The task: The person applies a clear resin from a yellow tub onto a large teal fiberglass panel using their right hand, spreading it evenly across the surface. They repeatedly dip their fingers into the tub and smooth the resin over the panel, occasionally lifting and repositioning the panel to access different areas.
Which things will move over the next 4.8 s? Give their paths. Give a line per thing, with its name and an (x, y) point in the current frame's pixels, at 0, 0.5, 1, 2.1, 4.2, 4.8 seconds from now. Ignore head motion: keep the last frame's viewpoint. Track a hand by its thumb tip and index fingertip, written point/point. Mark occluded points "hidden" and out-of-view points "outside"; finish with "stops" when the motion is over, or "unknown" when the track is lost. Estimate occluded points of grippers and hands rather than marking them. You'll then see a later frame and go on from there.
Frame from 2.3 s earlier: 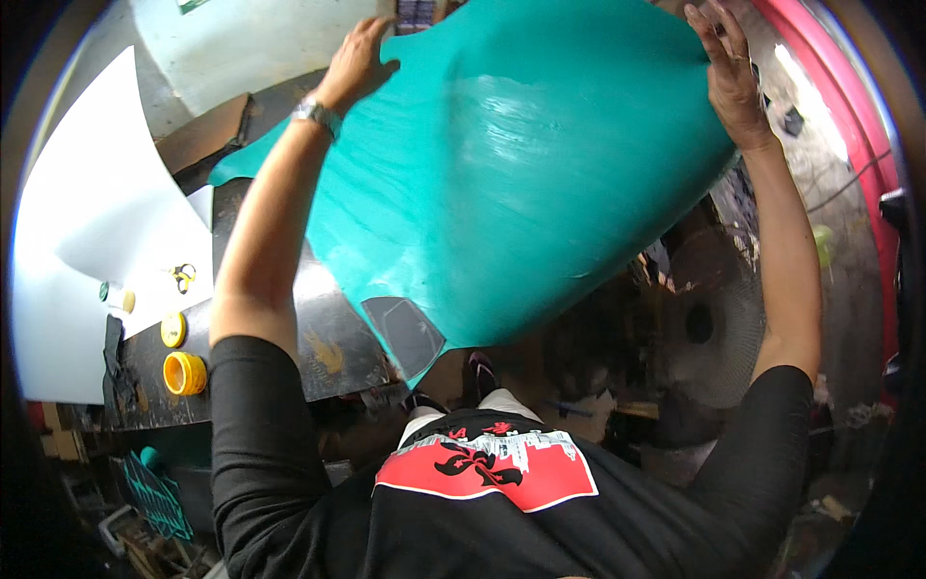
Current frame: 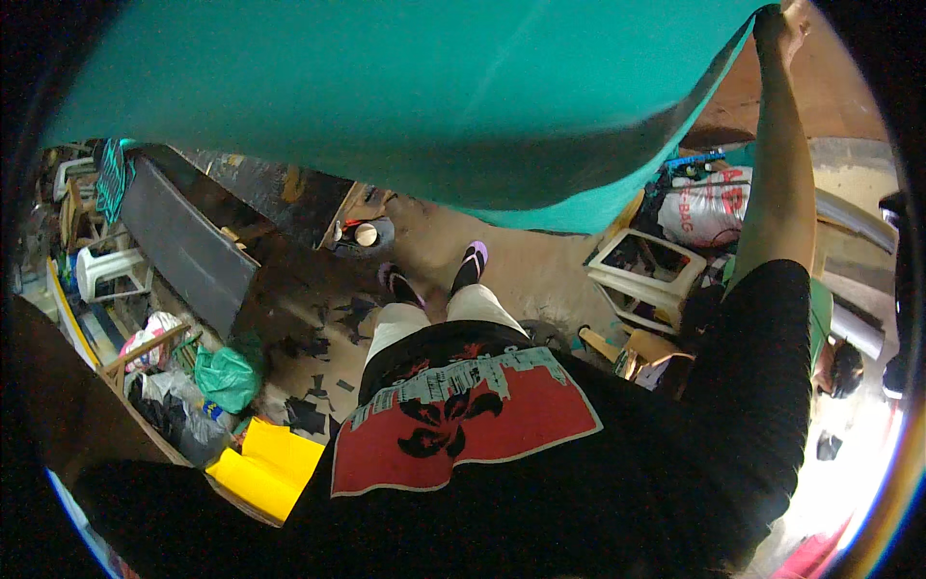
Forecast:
large teal sheet: (420, 94) (341, 119) (267, 154) (377, 93) (337, 116) (343, 111)
yellow resin tub: (187, 101) (187, 101) (187, 101) (187, 101) (255, 98) (260, 91)

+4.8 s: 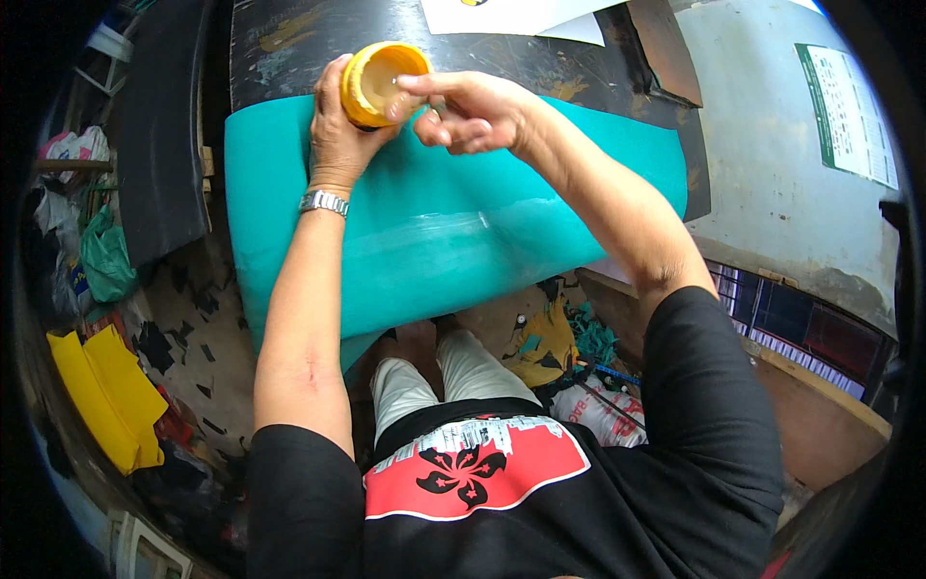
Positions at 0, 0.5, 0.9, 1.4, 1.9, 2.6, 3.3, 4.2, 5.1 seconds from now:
large teal sheet: (441, 224) (489, 214) (534, 199) (534, 197) (517, 203) (478, 215) (436, 215) (453, 208) (522, 196)
yellow resin tub: (385, 84) (338, 77) (294, 77) (280, 78) (285, 73) (335, 58) (374, 63) (374, 59) (308, 62)
left hand: (405, 113)/(348, 56) (371, 109)/(306, 66) (332, 107)/(277, 78) (313, 111)/(263, 86) (319, 110)/(267, 83) (365, 104)/(301, 70) (393, 103)/(339, 53) (396, 107)/(339, 55) (333, 90)/(282, 69)
right hand: (402, 79)/(394, 120) (721, 198)/(669, 183) (675, 165)/(659, 152) (635, 191)/(663, 184) (620, 188)/(644, 152) (494, 227)/(528, 160) (395, 117)/(366, 56) (349, 38)/(406, 5) (646, 159)/(662, 148)

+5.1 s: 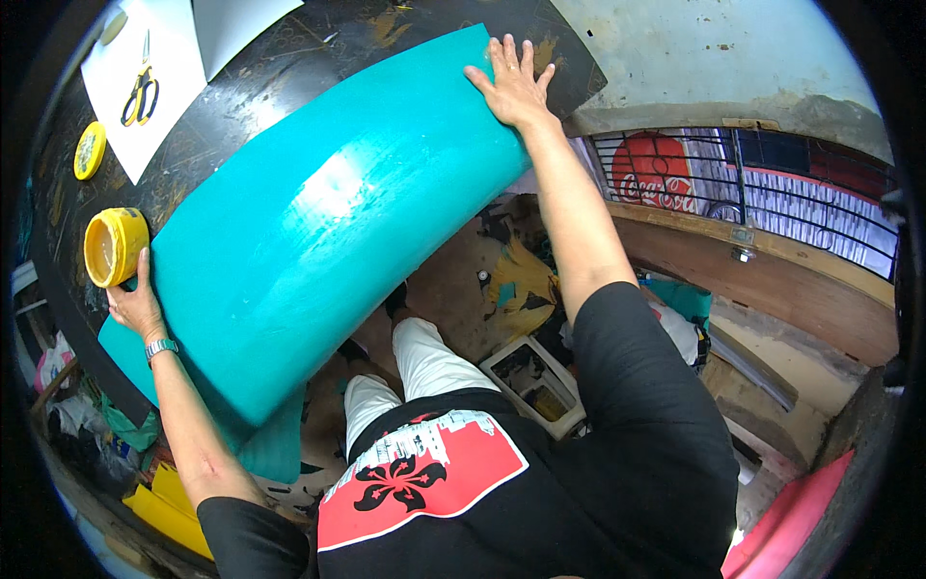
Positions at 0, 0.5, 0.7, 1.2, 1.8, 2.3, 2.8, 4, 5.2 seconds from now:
large teal sheet: (326, 224) (327, 225) (330, 223) (321, 229) (263, 284) (274, 279) (302, 249) (285, 264) (282, 269)
yellow resin tub: (117, 246) (114, 248) (115, 247) (116, 241) (112, 243) (114, 231) stops
left hand: (142, 254)/(109, 263) (138, 257)/(111, 265) (139, 256)/(112, 265) (148, 246)/(113, 259) (164, 229)/(117, 241) (160, 228)/(119, 236) (150, 238)/(116, 246) (154, 232)/(119, 240) (156, 230)/(122, 238)
right hand: (468, 71)/(494, 40) (445, 76)/(481, 33) (430, 81)/(458, 29) unknown

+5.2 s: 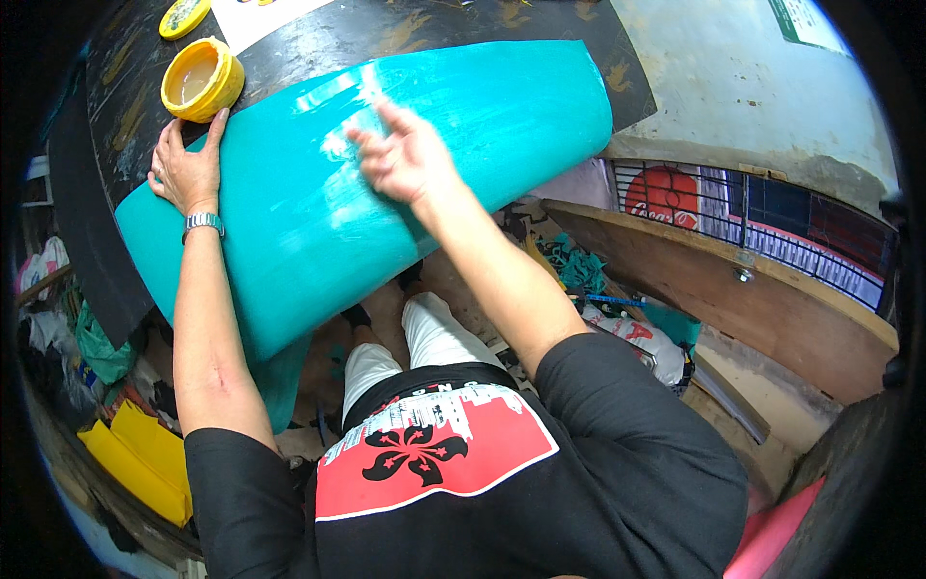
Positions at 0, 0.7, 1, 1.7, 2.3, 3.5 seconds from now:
large teal sheet: (354, 188) (364, 191) (366, 178) (394, 163) (387, 172) (418, 184)
left hand: (226, 116)/(180, 117) (222, 116)/(174, 118) (217, 120)/(168, 119) (199, 129)/(152, 131) (207, 123)/(159, 127) (322, 115)/(276, 76)
right hand: (394, 95)/(366, 109) (282, 184)/(306, 104) (550, 131)/(593, 97) (579, 126)/(582, 100) (588, 156)/(618, 139) (688, 86)/(710, 79)

